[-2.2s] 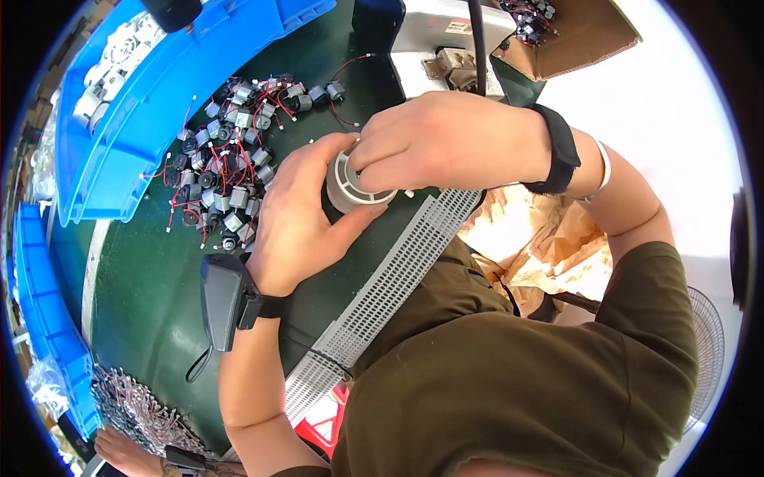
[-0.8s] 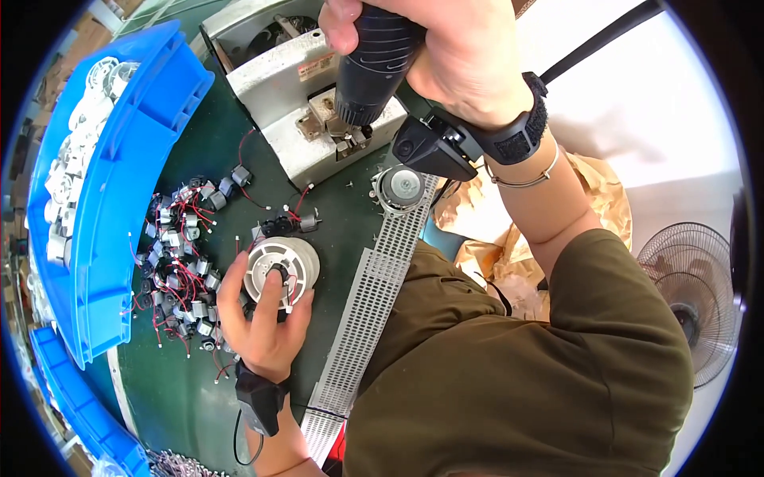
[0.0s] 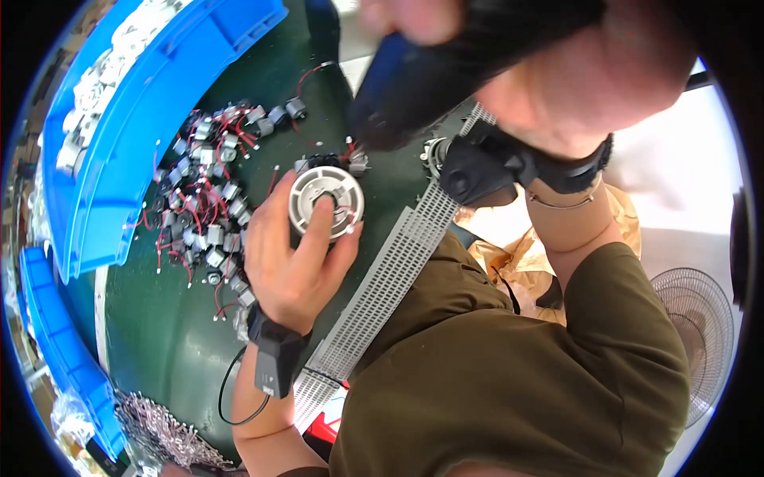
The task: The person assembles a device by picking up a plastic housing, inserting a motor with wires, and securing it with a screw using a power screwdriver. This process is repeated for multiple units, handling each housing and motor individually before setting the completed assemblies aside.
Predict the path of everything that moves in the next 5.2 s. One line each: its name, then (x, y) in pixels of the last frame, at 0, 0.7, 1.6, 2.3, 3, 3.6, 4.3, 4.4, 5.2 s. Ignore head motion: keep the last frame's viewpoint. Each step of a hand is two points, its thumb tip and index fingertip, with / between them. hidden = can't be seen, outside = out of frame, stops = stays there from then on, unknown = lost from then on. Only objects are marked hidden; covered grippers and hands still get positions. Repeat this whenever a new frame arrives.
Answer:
black power screwdriver: (466, 54) (421, 66) (379, 77) outside outside (255, 30) (296, 36) (300, 32) (276, 40)
round white plastic housing: (326, 203) (322, 209) (317, 215) (300, 223) (342, 186) (322, 208) (323, 210) (323, 211) (130, 372)
small motor with red wires: (326, 200) (323, 208) (318, 212) hidden hidden (324, 207) (324, 209) (324, 209) (130, 371)
left hand: (344, 226)/(326, 201) (315, 234)/(279, 208) (325, 229)/(285, 201) (298, 229)/(274, 222) (362, 189)/(336, 165) (345, 220)/(327, 199) (347, 225)/(328, 202) (348, 225)/(329, 202) (198, 222)/(185, 222)
right hand: outside outside/(256, 46) unknown

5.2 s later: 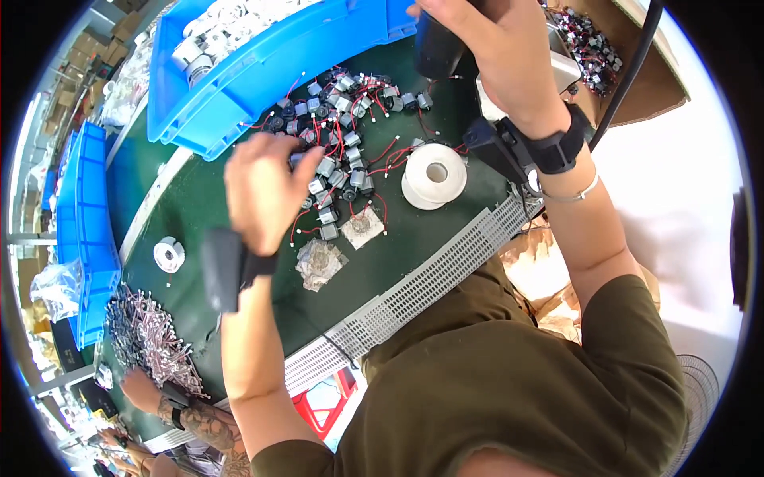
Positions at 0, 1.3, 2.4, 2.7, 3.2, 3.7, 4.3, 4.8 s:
black power screwdriver: (442, 42) outside outside outside outside outside (480, 2) (566, 89)
round white plastic housing: hidden (230, 32) (429, 179) (430, 174) (436, 179) (438, 172) (435, 175) (419, 180)
small motor with red wires: hidden (424, 136) (440, 167) (446, 160) (440, 172) (436, 165) (436, 172) (417, 178)
left hand: (309, 152)/(296, 148) (228, 38)/(231, 21) (432, 203)/(421, 143) (447, 219)/(431, 140) (445, 198)/(422, 144) (449, 199)/(418, 145) (438, 201)/(443, 168) (421, 209)/(425, 173)
right hand: outside (431, 157)/(418, 125) (448, 174)/(437, 158) (456, 172)/(454, 140) (452, 182)/(450, 165) (451, 161)/(444, 145) unknown

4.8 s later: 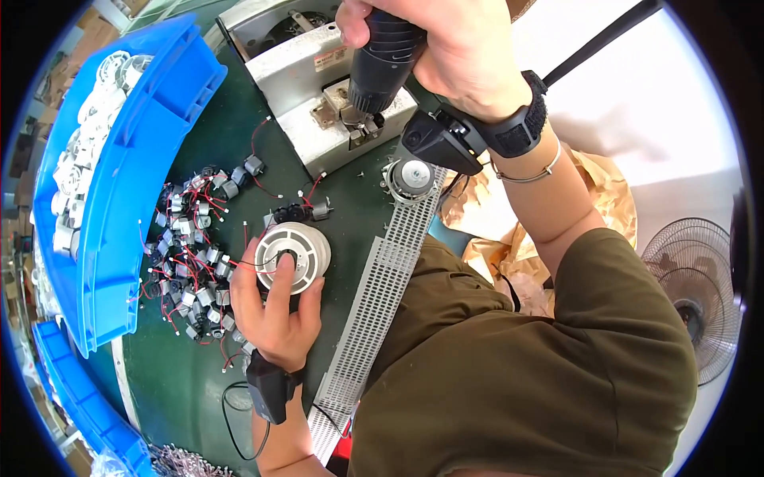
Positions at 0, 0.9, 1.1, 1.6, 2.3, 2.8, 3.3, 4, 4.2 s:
black power screwdriver: (384, 54) (383, 90) (365, 99) (365, 118) (385, 20) (297, 52) (157, 62) stops
round white plastic housing: (290, 258) (294, 251) (295, 250) (295, 251) (287, 254) (136, 356) hidden hidden hidden
small motor with red wires: (286, 256) (294, 246) (295, 245) (296, 245) (289, 248) (136, 355) hidden hidden hidden
small motor with red wires: hidden hidden hidden hidden hidden hidden hidden (209, 261) (234, 238)
left hand: (312, 278)/(287, 253) (316, 267)/(290, 250) (322, 266)/(293, 250) (323, 265)/(297, 251) (318, 263)/(289, 251) (134, 353)/(117, 358) (141, 268)/(144, 272) (99, 161)/(91, 145) (129, 178)/(113, 164)
right hand: outside (270, 160)/(236, 45) (209, 190)/(174, 84) (162, 221)/(126, 107) (120, 272)/(65, 123) (104, 125)/(128, 99) (174, 274)/(130, 227) (230, 276)/(192, 257) (255, 264)/(220, 236)

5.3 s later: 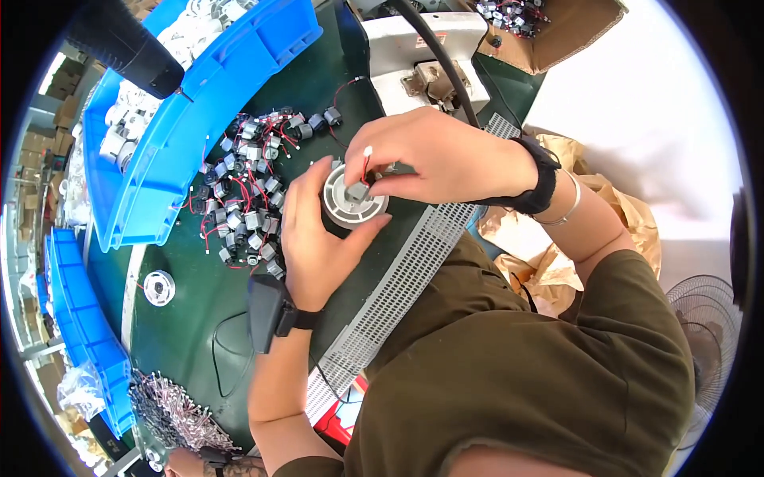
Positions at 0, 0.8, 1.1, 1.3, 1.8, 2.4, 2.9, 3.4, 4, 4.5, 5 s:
black power screwdriver: (129, 50) (179, 43) outside (530, 13) (514, 18) (501, 19) (512, 26) (508, 33) (520, 59) (389, 108) (386, 123)
small motor with red wires: (359, 188) (357, 192) (350, 200) (348, 201) (347, 205) (344, 206) (351, 201) (348, 204) (349, 201) (357, 194) (358, 198)
left hand: (377, 219)/(323, 161) (368, 221)/(354, 193) (360, 228)/(350, 201) (358, 230)/(348, 201) (357, 234)/(347, 206) (350, 231)/(344, 206) (359, 230)/(349, 202) (350, 231)/(348, 203) (362, 230)/(347, 202) (373, 220)/(354, 197) (373, 224)/(355, 202)

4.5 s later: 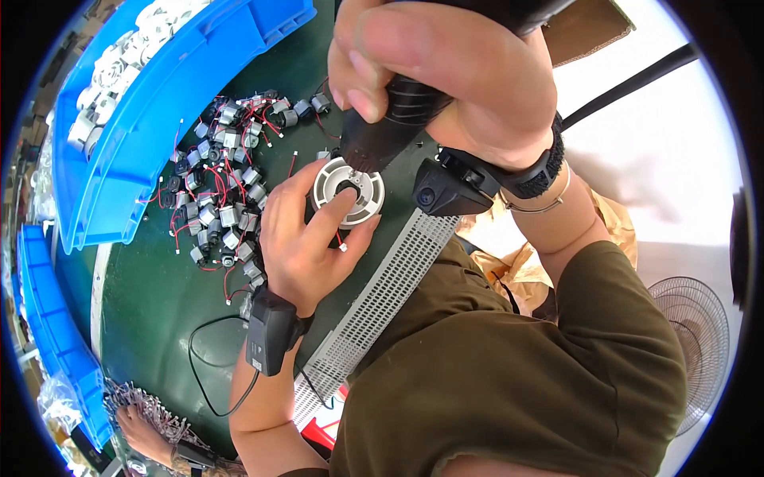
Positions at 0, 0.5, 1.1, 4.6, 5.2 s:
black power screwdriver: (415, 95) (404, 113) outside hidden hidden
left hand: (362, 219)/(346, 194) (363, 223)/(346, 199) (372, 221)/(351, 196) (69, 143)/(66, 130) (83, 142)/(69, 116)
right hand: (318, 64)/outside (301, 92)/(292, 27) (352, 90)/(339, 56) (331, 191)/(300, 150) (352, 195)/(333, 152)

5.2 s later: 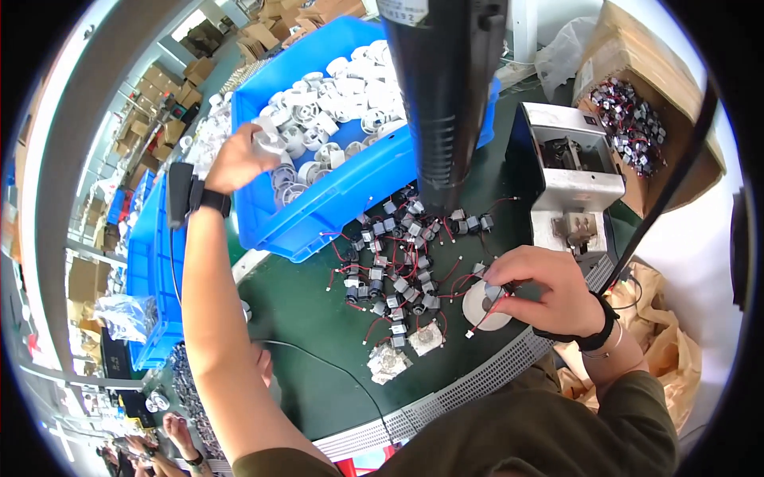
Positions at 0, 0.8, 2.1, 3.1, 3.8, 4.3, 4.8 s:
black power screwdriver: (444, 89) (444, 89) (444, 89) (444, 89) (444, 89) (444, 89) (353, 63)
round white plastic housing: (269, 140) (469, 293) (492, 297) (486, 299) (486, 303) (486, 299) (494, 294)
small motor with red wires: (494, 291) (529, 280) (529, 267) (501, 288) (499, 298) stops
left hand: (274, 162)/(260, 130) (471, 318)/(462, 257) (503, 313)/(497, 277) (488, 316)/(480, 272) (494, 325)/(481, 280) (495, 316)/(484, 286) (491, 317)/(496, 297)
right hand: (495, 310)/(494, 282) (528, 296)/(529, 263) (530, 284)/(530, 254) (509, 300)/(505, 275) (500, 312)/(504, 290) (500, 313)/(500, 301) (294, 122)/(302, 67)

